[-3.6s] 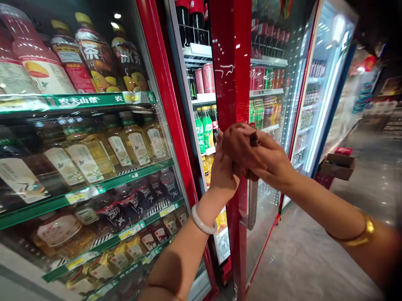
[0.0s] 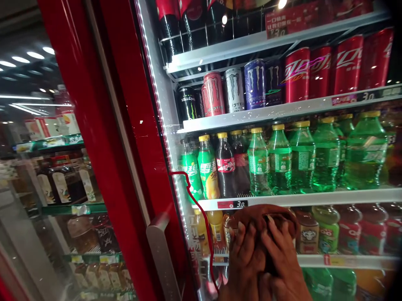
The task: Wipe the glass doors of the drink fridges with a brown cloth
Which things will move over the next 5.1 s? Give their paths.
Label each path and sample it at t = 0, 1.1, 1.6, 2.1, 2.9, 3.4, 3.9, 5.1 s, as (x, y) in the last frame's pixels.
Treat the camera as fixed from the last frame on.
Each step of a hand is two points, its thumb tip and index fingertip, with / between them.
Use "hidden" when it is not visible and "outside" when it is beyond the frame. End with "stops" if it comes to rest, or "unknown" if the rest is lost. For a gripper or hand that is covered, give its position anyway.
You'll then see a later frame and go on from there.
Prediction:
brown cloth: (264, 222) hidden (246, 223) (289, 217) (375, 204) outside outside outside
left hand: (267, 270)/(260, 236) (227, 236)/(211, 214) unknown

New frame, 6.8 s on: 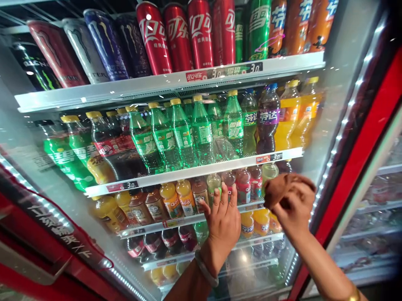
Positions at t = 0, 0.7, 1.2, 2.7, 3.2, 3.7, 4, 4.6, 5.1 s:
brown cloth: (286, 187) (294, 167) (295, 169) (287, 196) (275, 189) (301, 173) (321, 161) (359, 163) (378, 162)
left hand: (233, 206)/(235, 186) (252, 209)/(259, 193) (253, 212)/(261, 200) (271, 207)/(276, 185) (313, 208)/(332, 182) (288, 199)/(289, 177) (303, 199)/(302, 180) (355, 204)/(343, 173) (390, 202)/(378, 167)
right hand: (268, 194)/(274, 197) (278, 178)/(285, 177) (283, 179)/(288, 168) (270, 200)/(280, 188) (266, 197)/(268, 184) unknown

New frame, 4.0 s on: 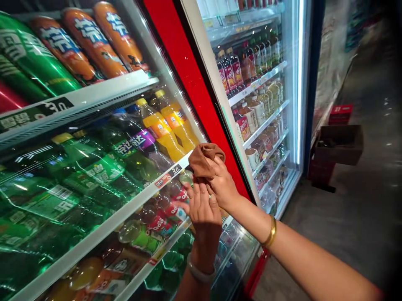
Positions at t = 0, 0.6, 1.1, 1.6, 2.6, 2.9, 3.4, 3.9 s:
brown cloth: (205, 161) (226, 150) (234, 144) (234, 129) (239, 123) (239, 122) (243, 126) (248, 125)
left hand: (209, 198)/(203, 182) (236, 182)/(221, 163) (248, 170)/(234, 148) (247, 149)/(233, 132) (256, 150)/(237, 129) (256, 150)/(238, 128) (253, 148)/(241, 131) (252, 148)/(243, 137)
right hand: (203, 181)/(197, 168) (215, 166)/(212, 158) (227, 158)/(221, 147) (234, 138)/(228, 142) (237, 136)/(229, 127) (236, 136)/(228, 130) (241, 140)/(234, 129) (250, 139)/(244, 127)

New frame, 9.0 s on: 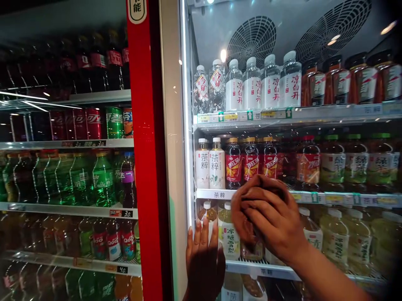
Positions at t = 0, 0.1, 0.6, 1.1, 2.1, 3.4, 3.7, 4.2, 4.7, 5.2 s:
brown cloth: (254, 205) (251, 186) (246, 152) (248, 124) (359, 106) outside outside outside outside outside
left hand: (215, 244)/(216, 226) (214, 244)/(216, 226) (221, 172)/(219, 143) (243, 144)/(236, 116) (328, 132)/(333, 97) outside outside outside outside outside
right hand: (255, 209)/(245, 207) (250, 193)/(243, 190) (241, 164)/(235, 161) (248, 135)/(241, 130) (341, 124)/(329, 117) (392, 158)/outside outside outside outside outside

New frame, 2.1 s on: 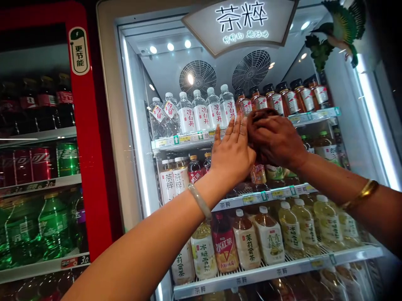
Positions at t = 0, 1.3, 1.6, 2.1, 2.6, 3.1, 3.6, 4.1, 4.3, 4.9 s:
brown cloth: (261, 127) (329, 144) (346, 108) (374, 120) outside (401, 176) (391, 186) (358, 183) (371, 193) (331, 212)
left hand: (247, 148)/(245, 122) (300, 147)/(308, 125) (305, 136)/(303, 114) (340, 147)/(334, 125) (367, 154)/(361, 130) (374, 182)/(360, 158) (369, 197)/(358, 173) (342, 203)/(330, 175) (331, 208)/(323, 180) (304, 219)/(297, 192)
right hand: (254, 140)/(248, 135) (294, 159)/(304, 142) (316, 130)/(315, 116) (346, 138)/(341, 125) (397, 132)/(393, 119) (380, 183)/(375, 168) (370, 199)/(358, 184) (340, 201)/(333, 185) (355, 203)/(357, 185) (308, 224)/(303, 207)

